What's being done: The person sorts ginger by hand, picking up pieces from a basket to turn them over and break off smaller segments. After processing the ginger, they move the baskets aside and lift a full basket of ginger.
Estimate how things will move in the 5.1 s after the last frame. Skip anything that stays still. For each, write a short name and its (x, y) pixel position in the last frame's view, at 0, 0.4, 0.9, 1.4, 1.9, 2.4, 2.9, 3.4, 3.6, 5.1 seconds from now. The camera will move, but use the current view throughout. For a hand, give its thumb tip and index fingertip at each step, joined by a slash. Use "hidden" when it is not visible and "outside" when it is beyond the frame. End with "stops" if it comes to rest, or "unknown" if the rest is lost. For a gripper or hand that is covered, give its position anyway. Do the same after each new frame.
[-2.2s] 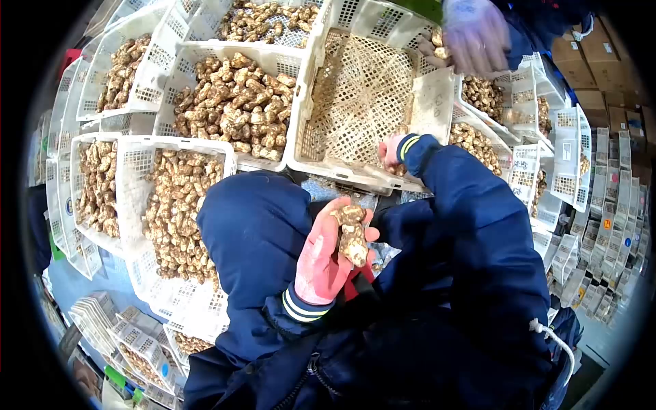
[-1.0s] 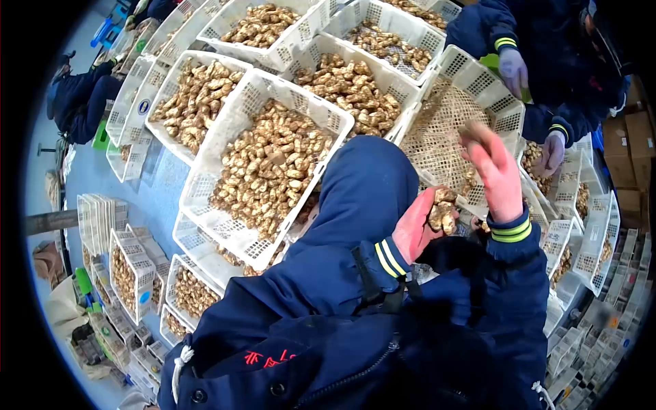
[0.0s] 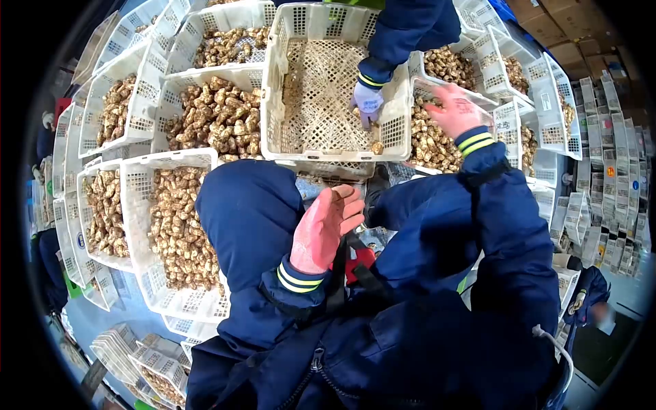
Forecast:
white basket full of ginger: (204, 362) (204, 362) (204, 362) (204, 362) (204, 362) (204, 362) (245, 346) (260, 347) (287, 342) (307, 354)
small ginger piece: (377, 148) (367, 138) (348, 85) (350, 84) hidden hidden hidden hidden hidden hidden
left hand: (323, 190)/(350, 188) (314, 185)/(341, 184) (323, 190)/(346, 186) (322, 189)/(346, 186) (328, 191)/(352, 189) (212, 384)/(211, 361) (283, 354)/(283, 344) (299, 355)/(298, 352) (331, 354)/(334, 352) (346, 363)/(345, 360)
right hand: (425, 104)/(432, 85) (373, 144)/(370, 145) (367, 87)/(348, 80) (364, 97)/(347, 80) (453, 110)/(455, 91) (338, 41)/(325, 36) (140, 317)/(131, 294) (186, 347)/(180, 333) (202, 367)/(196, 354) (295, 344)/(288, 337)

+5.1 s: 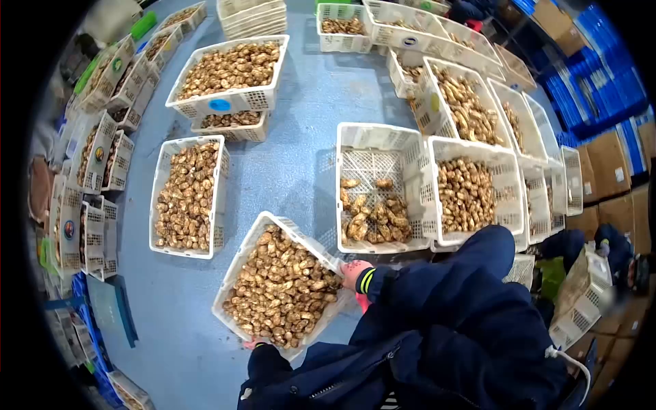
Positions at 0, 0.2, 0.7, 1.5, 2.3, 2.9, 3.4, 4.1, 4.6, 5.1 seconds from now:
white basket full of ginger: (282, 287) (296, 288) (310, 292) (482, 236) (551, 303) (530, 281) (528, 275) stops
left hand: (248, 329)/(253, 328) (254, 326)/(259, 326) (255, 327)/(260, 327) (296, 256)/(307, 253) (547, 244)/(545, 250) (510, 267)/(508, 266) (537, 286)/(536, 295) (526, 276)/(522, 285) (527, 280)/(523, 287) (529, 284)/(524, 292)
right hand: (342, 281)/(345, 270) (354, 282)/(353, 272) (364, 273)/(367, 262) (571, 292)/(567, 289) (549, 347)/(546, 348) (545, 317)/(546, 316) (571, 300)/(569, 294) (520, 281)/(521, 273) (556, 284)/(551, 275) (549, 307)/(550, 306)

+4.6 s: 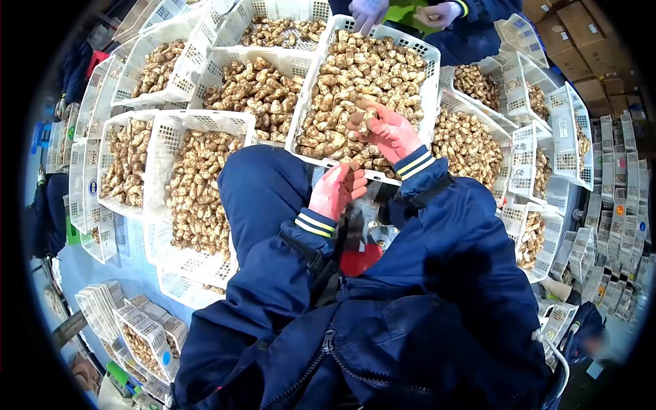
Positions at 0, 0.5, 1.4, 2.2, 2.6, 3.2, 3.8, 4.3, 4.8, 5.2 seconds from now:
knobby ginger piece: (363, 120) (397, 109) (453, 95) hidden hidden hidden hidden hidden hidden hidden
handful of ginger pieces: hidden hidden hidden hidden (339, 167) (334, 174) (334, 179) (323, 167) (330, 162) (340, 160)
left hand: (342, 162)/(355, 164) (350, 164)/(363, 165) (352, 165)/(365, 166) (356, 166)/(368, 167) (340, 159)/(348, 157) (320, 156)/(334, 158) (333, 159)/(346, 162) (329, 167)/(323, 155) (336, 166)/(329, 146) (319, 151)/(341, 141)
right hand: (375, 114)/(360, 102) (434, 95)/(439, 83) (465, 97)/(454, 81) (412, 137)/(416, 139) (366, 154)/(361, 142) (355, 142)/(348, 136) (341, 145)/(336, 134) (337, 135)/(337, 128) (364, 116)/(356, 120) (379, 116)/(364, 106)

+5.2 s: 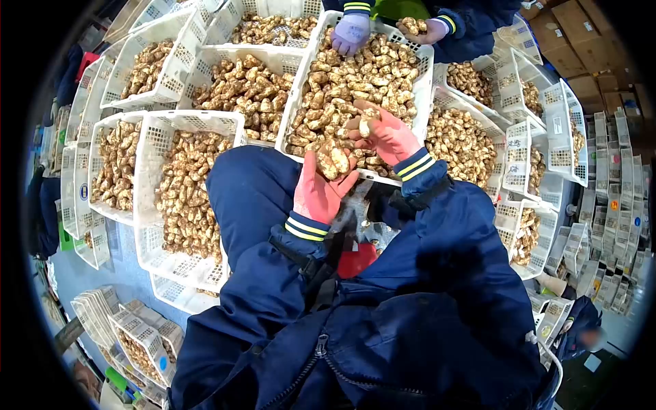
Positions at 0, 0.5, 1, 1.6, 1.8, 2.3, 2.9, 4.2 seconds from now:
left hand: (310, 151)/(332, 140) (305, 152)/(326, 139) (296, 150)/(318, 137) (302, 147)/(335, 135) (303, 152)/(341, 137) (314, 150)/(318, 139) (320, 154)/(329, 149) (318, 158)/(339, 154)
right hand: (373, 114)/(356, 104) (340, 155)/(340, 120) (345, 155)/(338, 125) (370, 149)/(380, 111) (344, 155)/(339, 128) (358, 144)/(344, 133) (360, 146)/(351, 136) (344, 171)/(340, 151)

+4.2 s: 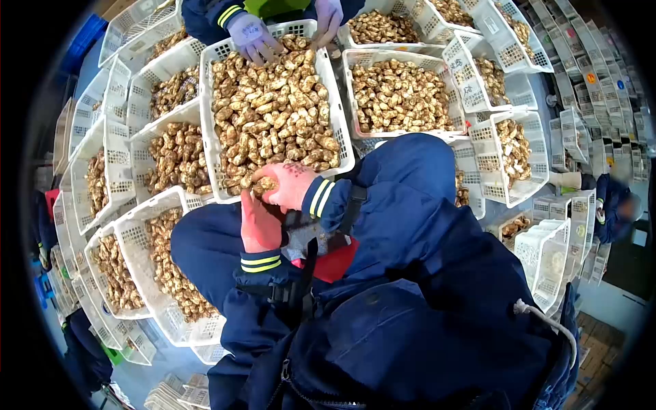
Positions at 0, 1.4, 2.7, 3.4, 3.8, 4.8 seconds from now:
left hand: (240, 196)/(261, 179) (247, 190)/(267, 180) (253, 191)/(261, 189) (243, 189)/(255, 179) (228, 193)/(241, 177) (246, 189)/(245, 178)
right hand: (267, 195)/(258, 178) (300, 125)/(296, 117) (295, 125)/(293, 117) (299, 132)/(302, 126) (278, 170)/(272, 161) (271, 168)/(268, 156)

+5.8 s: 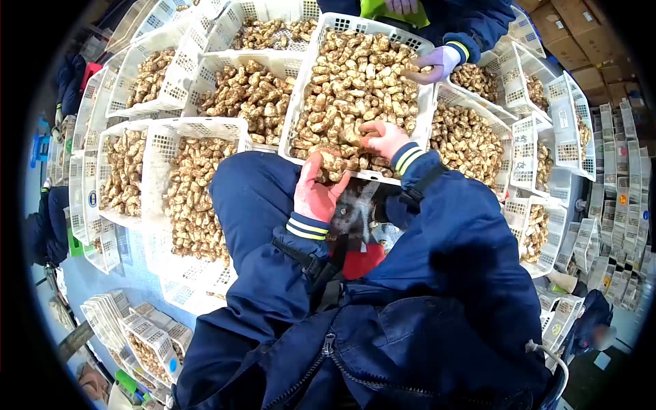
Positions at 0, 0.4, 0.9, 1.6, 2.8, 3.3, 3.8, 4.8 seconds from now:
oblong ginger piece: hidden hidden (373, 146) (384, 148) (387, 145) (447, 107) hidden hidden
left hand: (309, 154)/(323, 149) (316, 152)/(329, 143) (314, 152)/(331, 148) (316, 154)/(334, 151) (312, 151)/(343, 144) (309, 153)/(336, 145) (321, 160)/(345, 154) (335, 160)/(353, 157)
right hand: (362, 137)/(358, 126) (365, 147)/(350, 141) (382, 129)/(362, 137) (393, 132)/(373, 137) (402, 130)/(378, 117) (461, 93)/(442, 87) (338, 179)/(333, 152) (389, 144)/(387, 126)

